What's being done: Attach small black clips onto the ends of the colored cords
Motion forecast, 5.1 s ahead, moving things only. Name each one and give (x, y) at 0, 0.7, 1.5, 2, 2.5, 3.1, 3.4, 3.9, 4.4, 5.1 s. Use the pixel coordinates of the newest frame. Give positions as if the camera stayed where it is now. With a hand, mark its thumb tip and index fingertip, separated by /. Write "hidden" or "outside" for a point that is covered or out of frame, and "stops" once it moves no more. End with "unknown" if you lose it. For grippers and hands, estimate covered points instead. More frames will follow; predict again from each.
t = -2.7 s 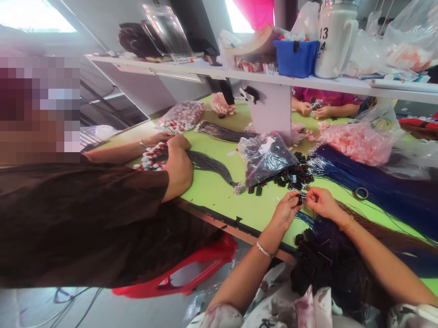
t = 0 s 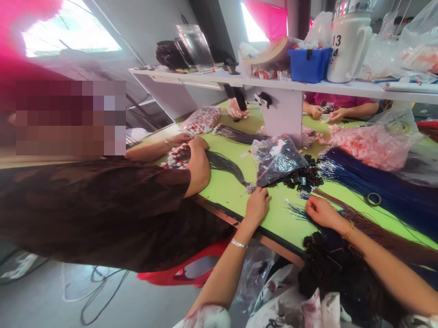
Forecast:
left hand: (268, 196)/(270, 197) (300, 203)/(301, 196) (303, 203)/(303, 199) (297, 206)/(297, 201) (301, 200)/(300, 195) (301, 201)/(302, 195) (302, 202)/(302, 195) (308, 204)/(306, 198) stops
right hand: (309, 208)/(309, 211) (309, 206)/(310, 209) (308, 207)/(308, 210) (320, 198)/(320, 199) (313, 195)/(313, 198) (310, 203)/(312, 208) (309, 203)/(312, 209) (309, 206)/(311, 212) (329, 192)/(328, 196) (327, 189)/(328, 193)

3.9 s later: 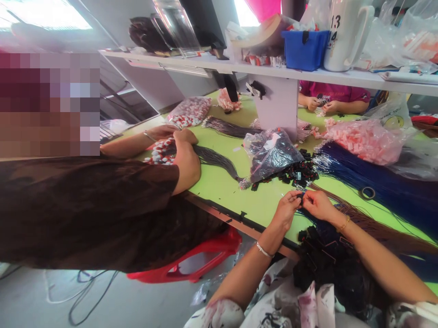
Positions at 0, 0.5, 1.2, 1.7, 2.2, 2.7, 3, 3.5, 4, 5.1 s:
thin blue cord: (313, 219) (315, 218) (317, 219) (317, 218) (317, 219) (315, 218) (316, 218) (323, 207) hidden hidden
thin brown cord: hidden (316, 188) (319, 187) (312, 193) (312, 196) (310, 195) (310, 197) (313, 196) hidden hidden
left hand: (303, 199)/(302, 194) (302, 199)/(302, 194) (303, 198)/(303, 192) (304, 195)/(304, 189) (305, 197)/(305, 191) (306, 197)/(306, 192) (308, 198)/(306, 192) (312, 202)/(312, 194) (339, 234)/(350, 229) (289, 197)/(288, 191)
right hand: (304, 202)/(306, 207) (324, 187)/(324, 191) (323, 184)/(324, 188) (313, 195)/(313, 197) (312, 197)/(313, 199) (312, 197)/(311, 199) (310, 198)/(311, 199) (314, 190)/(315, 196) (305, 210)/(306, 213) (306, 195)/(306, 198)

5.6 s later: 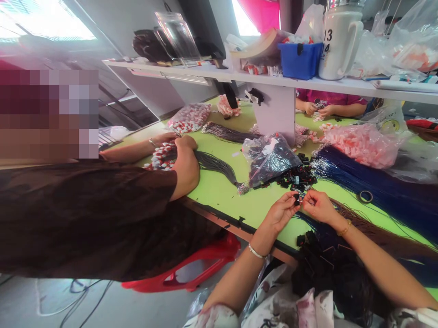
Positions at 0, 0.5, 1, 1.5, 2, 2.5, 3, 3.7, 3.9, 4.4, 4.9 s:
right hand: (305, 204)/(307, 206) (305, 205)/(305, 208) (313, 197)/(312, 197) (310, 194)/(310, 197) (307, 201)/(308, 204) (306, 202)/(308, 206) (307, 201)/(307, 205) (321, 192)/(321, 194) (323, 190)/(322, 191) (324, 183)/(324, 187) (313, 197)/(312, 199)

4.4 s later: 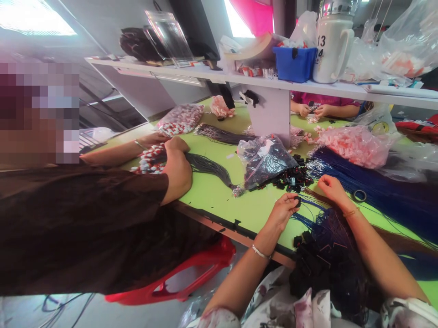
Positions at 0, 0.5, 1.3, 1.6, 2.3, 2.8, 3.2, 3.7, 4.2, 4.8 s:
small black clip: hidden hidden hidden hidden hidden hidden (279, 185) (292, 203) (295, 206) (293, 208)
thin brown cord: (315, 187) (307, 195) (306, 201) (306, 201) hidden hidden hidden hidden hidden hidden
left hand: (300, 201)/(297, 197) (300, 199)/(298, 194) (300, 199)/(299, 196) (301, 200)/(299, 197) (353, 265)/(367, 264) (282, 190)/(287, 188) (280, 192)/(284, 185) (292, 204)/(292, 198) (297, 207)/(296, 200) (297, 209)/(294, 203)
right hand: (320, 183)/(320, 187) (308, 197)/(308, 199) (307, 200)/(308, 202) (307, 200)/(306, 203) (300, 212)/(302, 212) (301, 210)/(300, 212) (301, 208)/(301, 210) (301, 210)/(302, 212) (300, 211)/(302, 213) (302, 203)/(303, 207)

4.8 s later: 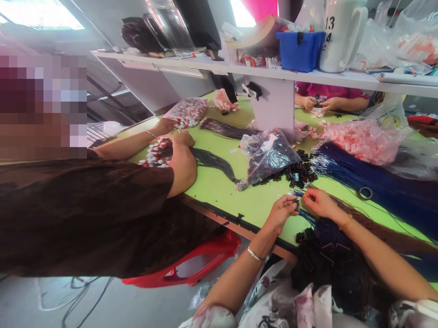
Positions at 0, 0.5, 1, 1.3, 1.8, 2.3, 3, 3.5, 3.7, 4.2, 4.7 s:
thin brown cord: hidden hidden hidden hidden hidden hidden (313, 188) (313, 186) (312, 185) (308, 198) (308, 200)
right hand: (306, 199)/(306, 203) (311, 191)/(310, 192) (305, 191)/(304, 193) (307, 199)/(307, 202) (307, 204)/(308, 206) (306, 204)/(307, 208) (320, 188)/(321, 190) (317, 185)/(318, 187) (315, 183)/(315, 185) (310, 199)/(311, 201) (311, 202)/(310, 203)

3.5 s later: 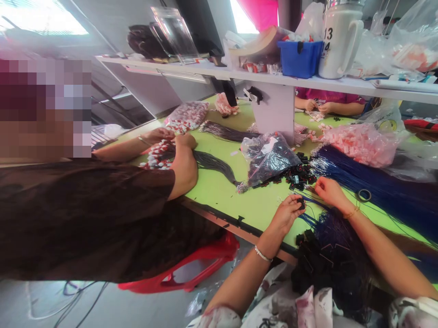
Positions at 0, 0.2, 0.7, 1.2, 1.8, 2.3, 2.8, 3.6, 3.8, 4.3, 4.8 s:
small black clip: hidden hidden hidden hidden hidden hidden hidden hidden (290, 195) (294, 201) (296, 202)
thin blue cord: (313, 222) (313, 223) (313, 222) (314, 222) (314, 223) (320, 211) hidden hidden hidden hidden hidden
thin brown cord: (313, 189) (311, 187) (308, 200) (308, 202) (308, 204) (312, 200) hidden hidden hidden hidden hidden
left hand: (302, 204)/(301, 198) (302, 204)/(301, 198) (301, 204)/(300, 197) (301, 203)/(301, 198) (303, 204)/(303, 199) (313, 209)/(313, 202) (330, 229)/(337, 231) unknown
right hand: (317, 187)/(317, 190) (315, 185)/(315, 188) (310, 201)/(311, 203) (311, 204)/(310, 205) (310, 204)/(309, 206) (313, 194)/(313, 199) (303, 213)/(302, 216) (300, 205)/(302, 208) (298, 204)/(301, 207) (301, 204)/(304, 211) (300, 206)/(303, 213)

